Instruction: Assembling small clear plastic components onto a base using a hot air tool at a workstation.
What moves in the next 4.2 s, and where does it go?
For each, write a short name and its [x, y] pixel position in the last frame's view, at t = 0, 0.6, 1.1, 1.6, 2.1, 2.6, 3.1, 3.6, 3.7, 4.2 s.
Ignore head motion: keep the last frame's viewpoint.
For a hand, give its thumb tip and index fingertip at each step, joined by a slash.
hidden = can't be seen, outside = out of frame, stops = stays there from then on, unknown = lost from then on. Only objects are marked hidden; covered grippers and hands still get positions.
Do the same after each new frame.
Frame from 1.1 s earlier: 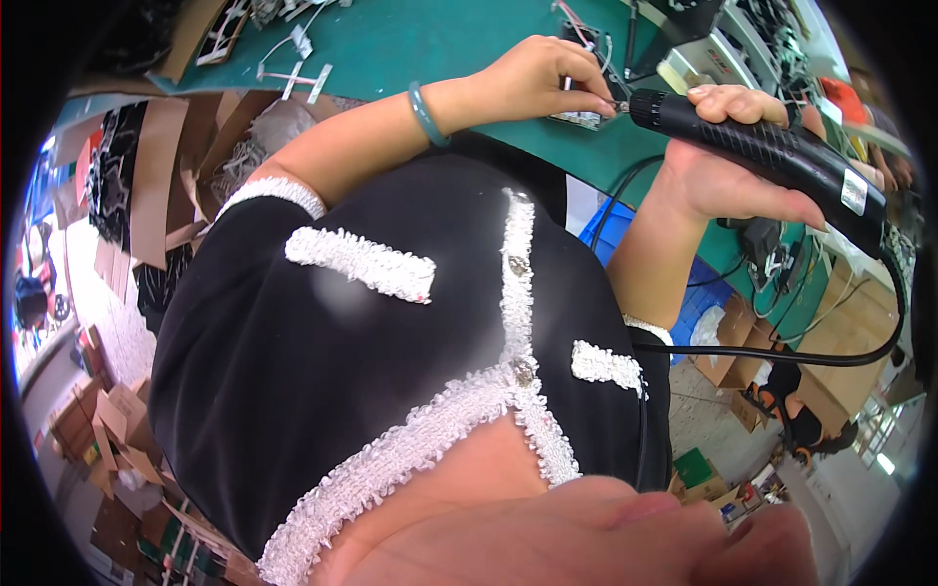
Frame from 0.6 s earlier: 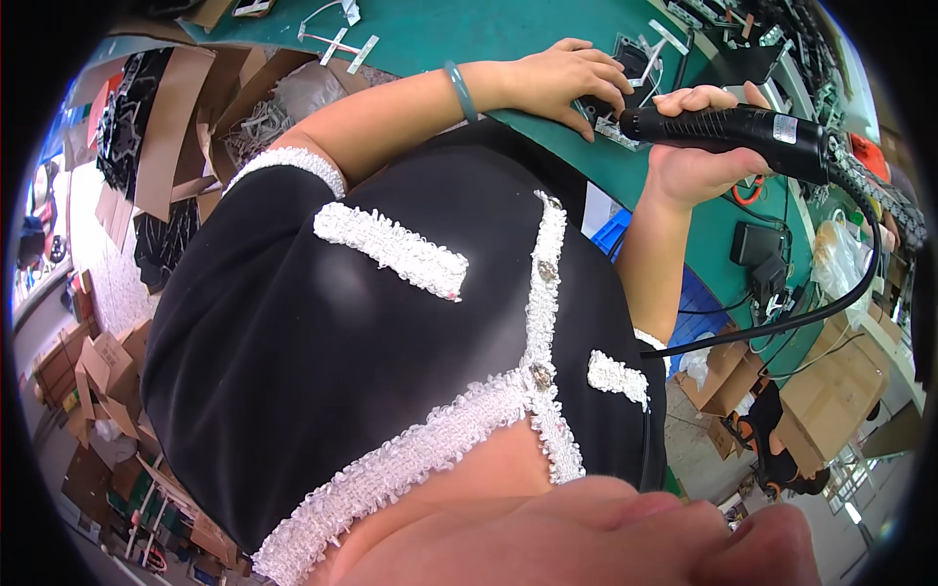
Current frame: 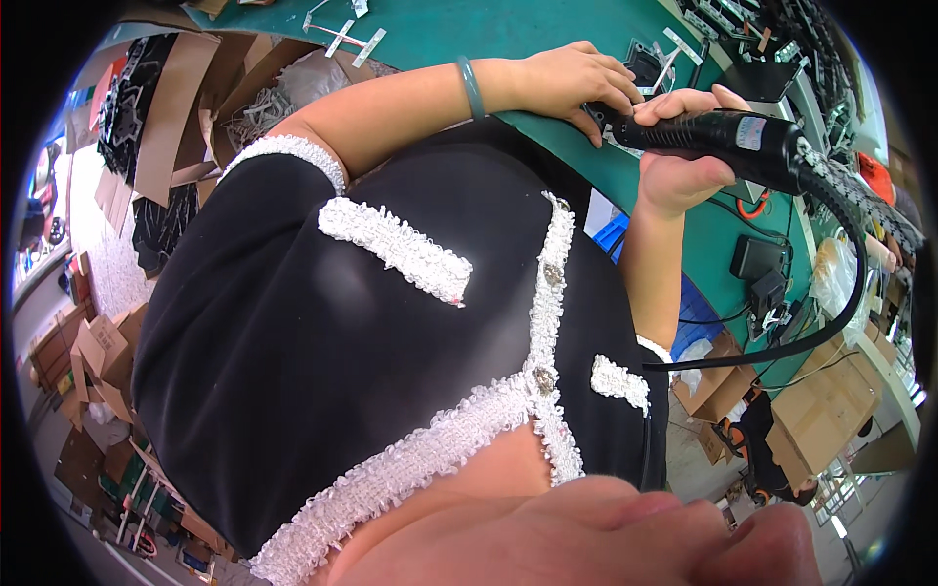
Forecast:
black electric screwdriver: [711, 136] [777, 214] [777, 264] [777, 264] [777, 264] [777, 264] [777, 264] [777, 264] [790, 339] [841, 245]
black plastic base housing: [633, 85] [633, 108] [634, 95] stops
white wired strip assembly: [667, 67] [667, 67] [687, 100] [678, 97] [661, 81] [638, 113] [651, 105] stops
left hand: [590, 137]/[631, 110] [598, 122]/[635, 102] [638, 100]/[632, 81] [634, 100]/[615, 87] [626, 107]/[615, 94] [607, 124]/[631, 100] [616, 123]/[622, 116] stops
right hand: [734, 191]/[716, 82] [795, 257]/[797, 173] [697, 224]/[695, 224] [669, 95]/[668, 98] [661, 97]/[670, 75] [644, 128]/[649, 115] [656, 166]/[671, 144] [775, 351]/[774, 363] [782, 319]/[795, 337] [851, 272]/[864, 226]

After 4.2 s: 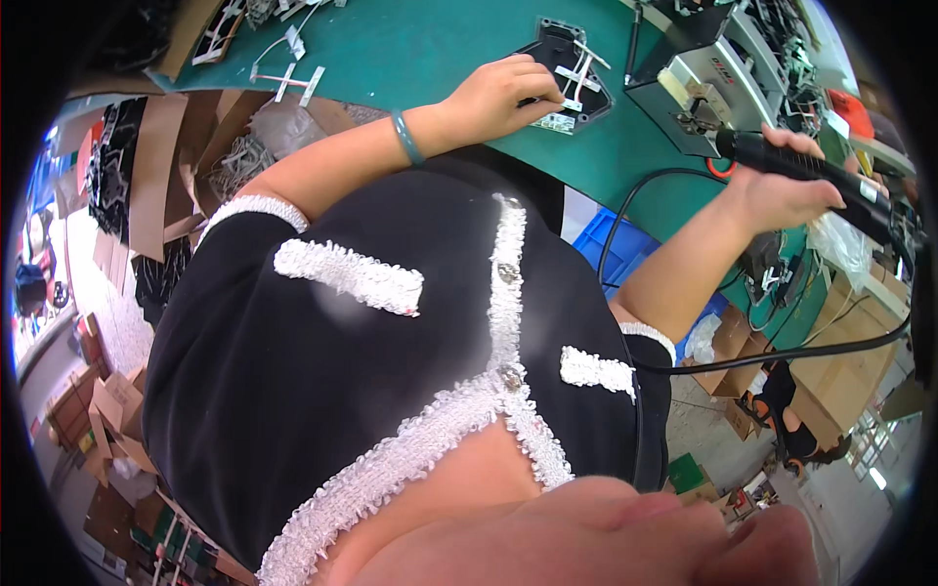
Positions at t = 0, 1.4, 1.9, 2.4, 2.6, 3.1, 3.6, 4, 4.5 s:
black electric screwdriver: [813, 176] [695, 85] [671, 69] [830, 166] [801, 139] [688, 81] [652, 62] [643, 64] [726, 107]
black plastic base housing: [564, 78] [564, 78] [564, 78] [564, 78] [564, 78] [564, 78] [564, 78] [558, 71] [546, 65]
white wired strip assembly: [576, 81] [578, 81] [575, 78] [583, 90] [580, 92] [574, 105] [569, 107] [561, 83] [548, 45]
left hand: [555, 107]/[555, 100] [554, 108]/[557, 102] [555, 112]/[554, 105] [555, 116]/[561, 105] [550, 114]/[560, 94] [556, 116]/[554, 98] [559, 116]/[551, 100] [557, 115]/[543, 98] [514, 45]/[506, 42]
right hand: [837, 208]/[844, 157] [751, 130]/[717, 34] [711, 116]/[673, 23] [856, 227]/[848, 137] [838, 179]/[823, 110] [749, 147]/[708, 28] [699, 110]/[659, 9] [649, 106]/[620, 10] [666, 100]/[684, 105]

